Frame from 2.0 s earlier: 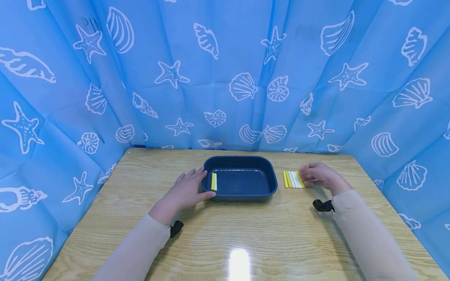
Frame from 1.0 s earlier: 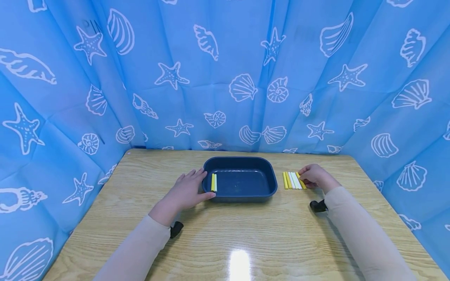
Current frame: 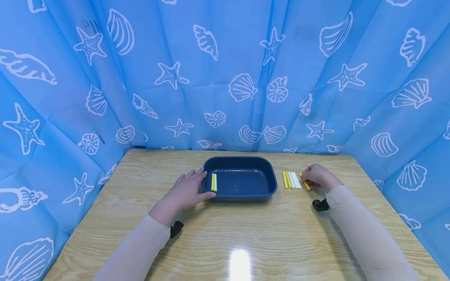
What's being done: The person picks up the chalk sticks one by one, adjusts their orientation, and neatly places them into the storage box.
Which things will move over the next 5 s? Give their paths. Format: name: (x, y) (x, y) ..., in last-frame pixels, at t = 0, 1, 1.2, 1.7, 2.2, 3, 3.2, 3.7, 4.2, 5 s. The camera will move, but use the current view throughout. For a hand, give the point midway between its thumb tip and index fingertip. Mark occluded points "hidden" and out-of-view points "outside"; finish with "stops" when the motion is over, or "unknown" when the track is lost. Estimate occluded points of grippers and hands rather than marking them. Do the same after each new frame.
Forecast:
yellow chalk stick: (305, 182) (305, 173) (305, 173) (300, 167) (294, 162) (277, 156) (271, 155) (258, 156) (244, 158) (228, 171)
right hand: (302, 180) (301, 171) (299, 170) (296, 165) (290, 159) (274, 153) (268, 152) (255, 152) (241, 155) (225, 169)

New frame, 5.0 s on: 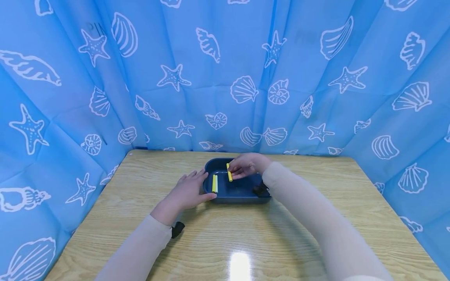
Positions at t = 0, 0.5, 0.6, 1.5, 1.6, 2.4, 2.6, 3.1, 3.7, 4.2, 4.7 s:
yellow chalk stick: (229, 173) (224, 180) (223, 181) (220, 185) stops
right hand: (226, 170) (220, 178) (220, 179) (217, 180) (217, 180) (231, 169) (237, 168) (249, 169) (261, 173) (276, 177) (288, 176)

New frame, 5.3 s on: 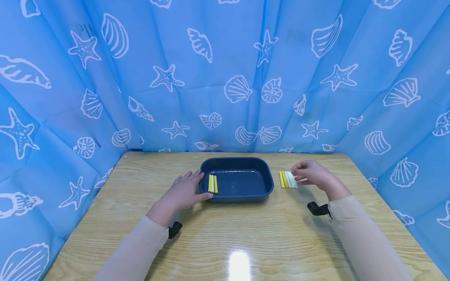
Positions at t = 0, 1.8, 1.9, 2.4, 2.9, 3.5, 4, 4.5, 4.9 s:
right hand: (290, 172) (292, 177) (292, 177) (292, 178) (295, 179) (295, 179) (297, 178) (297, 175) (296, 171)

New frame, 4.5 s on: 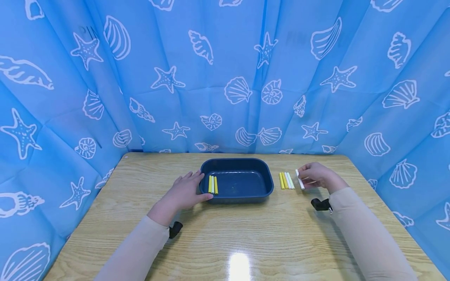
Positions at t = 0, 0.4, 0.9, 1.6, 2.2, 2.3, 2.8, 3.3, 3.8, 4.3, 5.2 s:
white chalk stick: (300, 179) (299, 175) (290, 167) (274, 162) (260, 161) (257, 161) (245, 160) (234, 164) (227, 174) (221, 180) (218, 185)
right hand: (297, 176) (296, 172) (287, 164) (271, 159) (257, 158) (254, 158) (241, 158) (231, 162) (223, 172) (218, 179) (215, 182)

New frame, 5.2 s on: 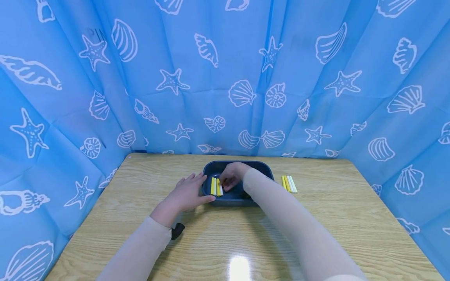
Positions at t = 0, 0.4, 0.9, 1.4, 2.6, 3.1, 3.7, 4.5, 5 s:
right hand: (218, 184) (221, 179) (229, 171) (237, 173) (258, 176) (269, 179) (280, 180) (288, 180) (293, 179)

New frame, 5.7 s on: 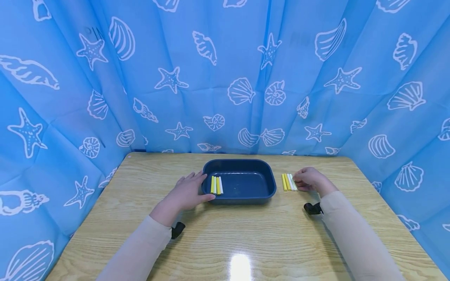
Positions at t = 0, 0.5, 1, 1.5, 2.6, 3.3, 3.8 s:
off-white chalk stick: (293, 182) (295, 183) (297, 183) (299, 183) (296, 172) (285, 165) (271, 160)
right hand: (292, 179) (293, 180) (294, 182) (297, 182) (293, 170) (282, 162) (269, 158)

